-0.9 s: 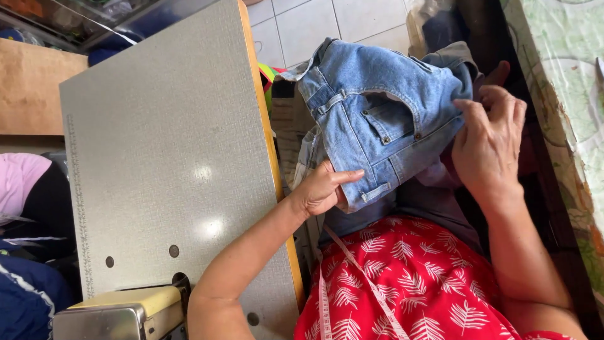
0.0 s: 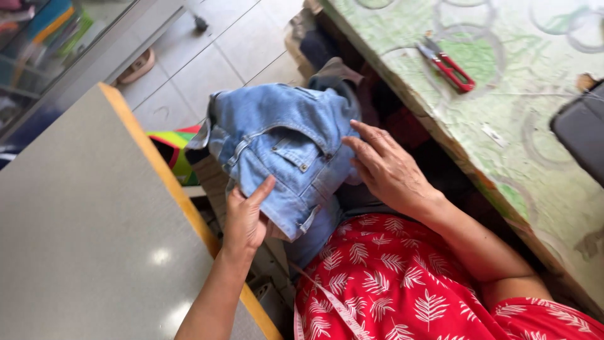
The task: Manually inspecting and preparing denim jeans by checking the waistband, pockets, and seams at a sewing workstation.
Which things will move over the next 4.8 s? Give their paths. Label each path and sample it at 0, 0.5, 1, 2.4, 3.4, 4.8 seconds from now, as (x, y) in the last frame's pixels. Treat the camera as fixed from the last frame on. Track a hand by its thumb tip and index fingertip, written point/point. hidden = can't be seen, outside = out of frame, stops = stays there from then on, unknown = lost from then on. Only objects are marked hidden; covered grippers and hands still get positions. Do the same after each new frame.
light blue denim jeans: (281, 146) (287, 147) (282, 140) (275, 129) (269, 131) (265, 133)
small metal razor blade: (493, 134) (504, 138) hidden (263, 165) (260, 168) (258, 169)
left hand: (279, 175)/(266, 169) (274, 180)/(259, 163) (268, 167)/(255, 161) (257, 162)/(251, 157) (254, 164)/(250, 161) (252, 165)/(247, 161)
right hand: (352, 157)/(343, 138) (502, 145)/(513, 133) unknown

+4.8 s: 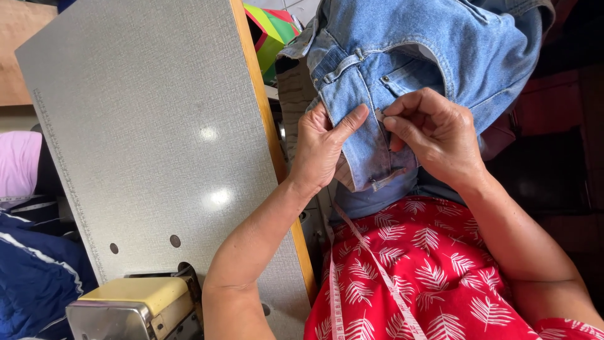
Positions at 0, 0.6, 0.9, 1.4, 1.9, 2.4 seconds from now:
left hand: (371, 106)/(365, 97) (369, 104)/(364, 94) (367, 107)/(361, 97) (366, 105)/(362, 98) (365, 104)/(361, 101) (358, 105)/(358, 97)

